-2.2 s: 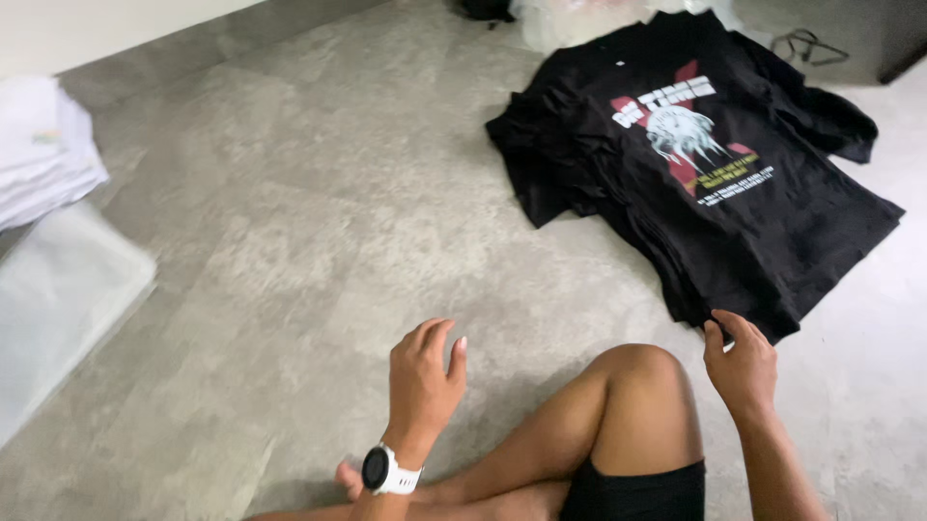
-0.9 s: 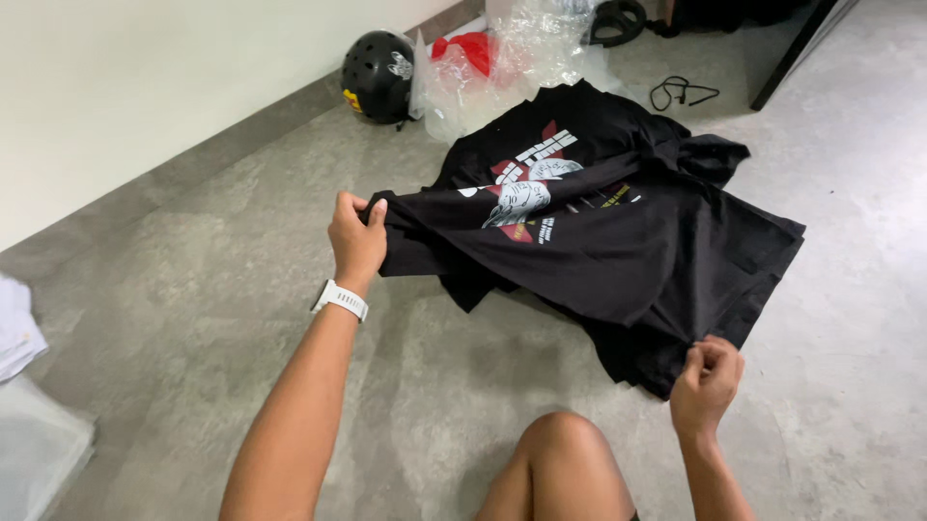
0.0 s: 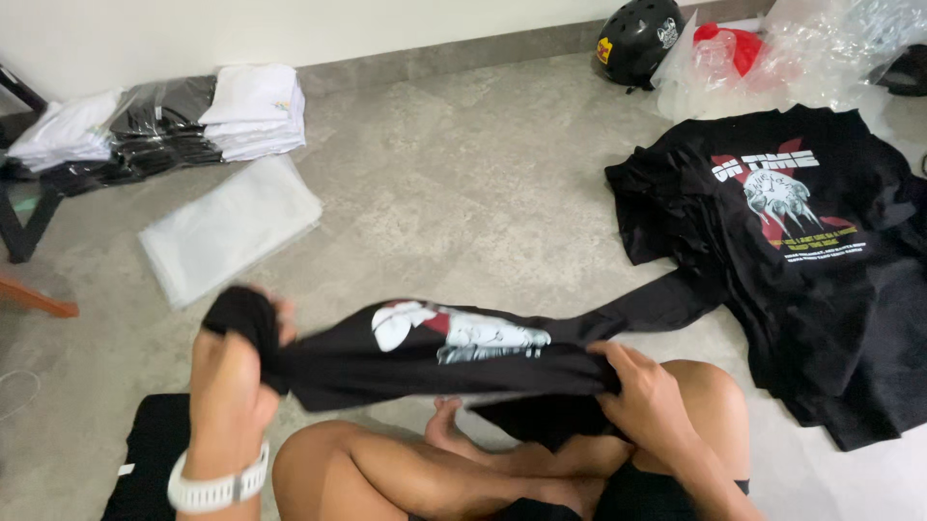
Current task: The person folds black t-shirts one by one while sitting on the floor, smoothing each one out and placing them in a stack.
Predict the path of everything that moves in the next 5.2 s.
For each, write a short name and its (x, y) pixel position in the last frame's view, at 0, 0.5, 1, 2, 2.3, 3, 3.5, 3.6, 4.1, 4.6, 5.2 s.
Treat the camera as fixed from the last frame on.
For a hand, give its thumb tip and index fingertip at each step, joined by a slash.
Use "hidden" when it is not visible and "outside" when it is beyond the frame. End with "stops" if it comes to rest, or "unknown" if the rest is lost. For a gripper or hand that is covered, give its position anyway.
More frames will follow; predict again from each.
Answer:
black long-sleeve graphic t-shirt: (456, 359) (505, 449) (538, 510) (472, 238) (482, 285) (481, 293) (490, 281) (488, 279) (485, 278) (491, 277) (499, 276)

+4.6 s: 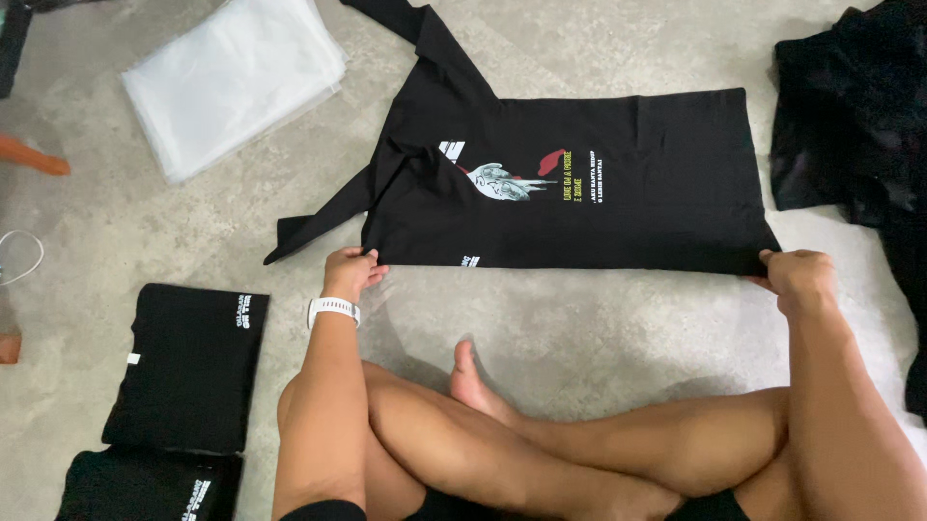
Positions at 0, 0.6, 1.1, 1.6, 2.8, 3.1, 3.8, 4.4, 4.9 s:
black long-sleeve graphic t-shirt: (562, 185) (574, 186) (575, 189) (572, 191) (524, 207) (500, 212) (560, 209) (570, 211) (573, 210)
left hand: (374, 256)/(368, 251) (383, 238)/(373, 259) (383, 247)/(379, 257) (378, 257)/(371, 254) (316, 156)/(310, 163) (544, 261)/(537, 223) (409, 269)/(423, 246) (385, 276)/(402, 269) (492, 232)/(470, 231)
right hand: (762, 248)/(766, 255) (762, 244)/(774, 272) (771, 245)/(782, 260) (763, 249)/(786, 255) (531, 211)/(533, 204) (608, 164)/(622, 148) (725, 202)/(770, 159) (774, 211)/(795, 178) (752, 257)/(774, 238)

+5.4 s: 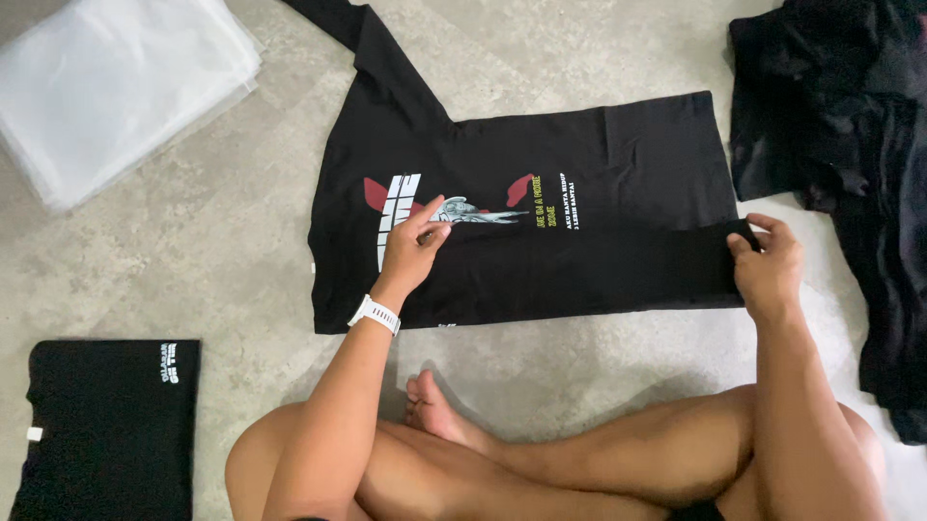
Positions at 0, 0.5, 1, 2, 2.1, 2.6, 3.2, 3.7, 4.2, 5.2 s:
black long-sleeve graphic t-shirt: (524, 217) (533, 219) (531, 221) (541, 264) (544, 267) (543, 283) (538, 294) (536, 296) (533, 302) (526, 300)
left hand: (449, 226)/(446, 197) (396, 266)/(367, 263) (335, 298)/(327, 300) (360, 185)/(325, 169) (375, 176)/(335, 157) (364, 245)/(366, 240) (367, 291)/(363, 291) (367, 288)/(351, 282) (342, 289)/(327, 278) (316, 262)/(325, 250)
right hand: (737, 237)/(749, 218) (723, 241)/(750, 217) (723, 278)/(760, 280) (708, 186)/(701, 155) (689, 168)/(683, 129) (738, 210)/(724, 197) (719, 270)/(715, 251) (707, 272)/(708, 270) (680, 262)/(679, 256) (415, 251)/(430, 239)

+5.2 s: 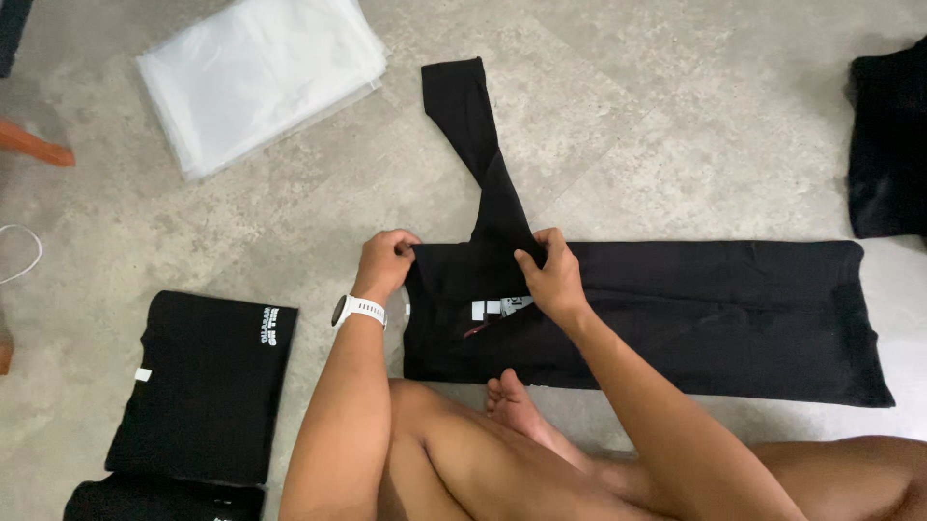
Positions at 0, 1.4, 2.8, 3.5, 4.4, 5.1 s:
black long-sleeve graphic t-shirt: (623, 316) (627, 317) (600, 314) (629, 328) (631, 334) (623, 325)
left hand: (413, 255)/(422, 245) (423, 244)/(417, 252) (461, 279)/(463, 277) (439, 298)/(455, 306) (442, 315)/(454, 320) (481, 268)/(479, 257)
right hand: (519, 253)/(532, 243) (854, 258)/(862, 257) (644, 204)/(634, 189) (707, 456)/(724, 451) outside (855, 329)/(863, 355)

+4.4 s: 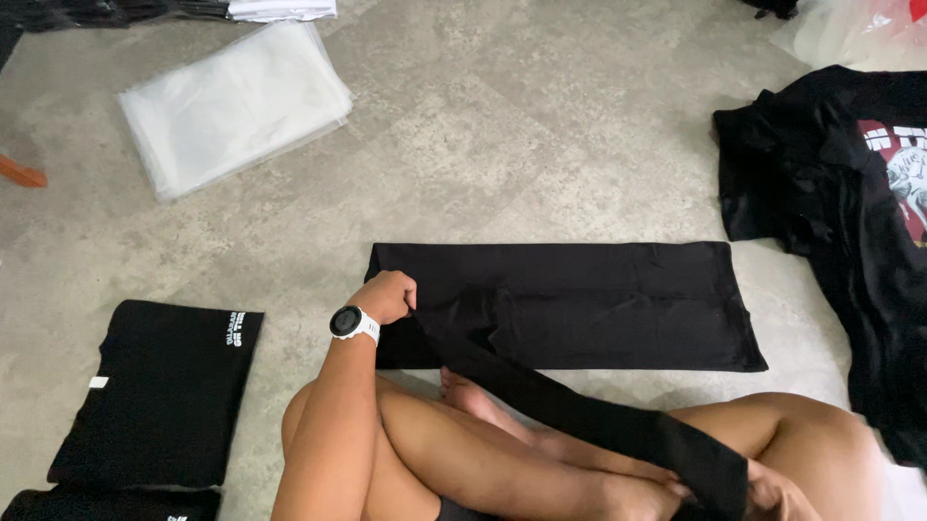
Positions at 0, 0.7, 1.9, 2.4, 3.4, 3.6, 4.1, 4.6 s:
black long-sleeve graphic t-shirt: (558, 308) (554, 307) (550, 309) (552, 309) (498, 307) (515, 301) (543, 307) (539, 306)
left hand: (400, 308)/(411, 311) (434, 266)/(432, 258) (518, 327)/(507, 287) (548, 363)/(537, 311) (432, 271)/(439, 252) (439, 247)/(442, 246) (441, 248)/(424, 241) (438, 258)/(428, 249)
right hand: (743, 508)/(691, 465) (724, 297)/(731, 315) (720, 302)/(739, 289) (724, 333)/(686, 285) (446, 241)/(415, 206) (473, 203)/(479, 165) (462, 243)/(483, 242) (483, 248)/(495, 229)

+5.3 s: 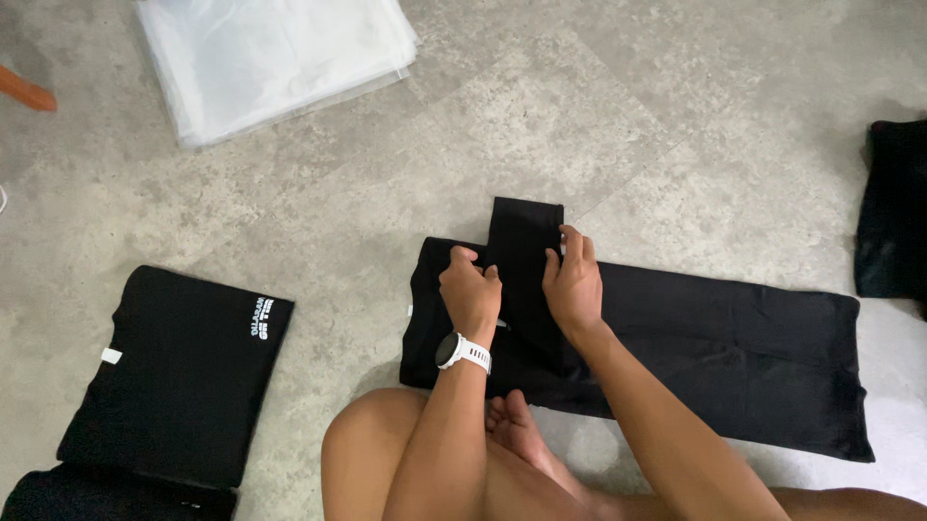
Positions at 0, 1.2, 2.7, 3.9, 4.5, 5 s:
black long-sleeve graphic t-shirt: (626, 343) (632, 354) (565, 321) (561, 332) (596, 329) (655, 351)
left hand: (489, 269)/(476, 259) (588, 357)/(563, 293) (672, 393)/(625, 377) (585, 397)/(569, 386) (686, 410)/(660, 352) (730, 507)/(710, 407)
right hand: (549, 254)/(559, 230) (799, 348)/(820, 337) (625, 332)/(643, 327) (628, 274)/(627, 261) (722, 330)/(765, 303) (799, 372)/(807, 366)

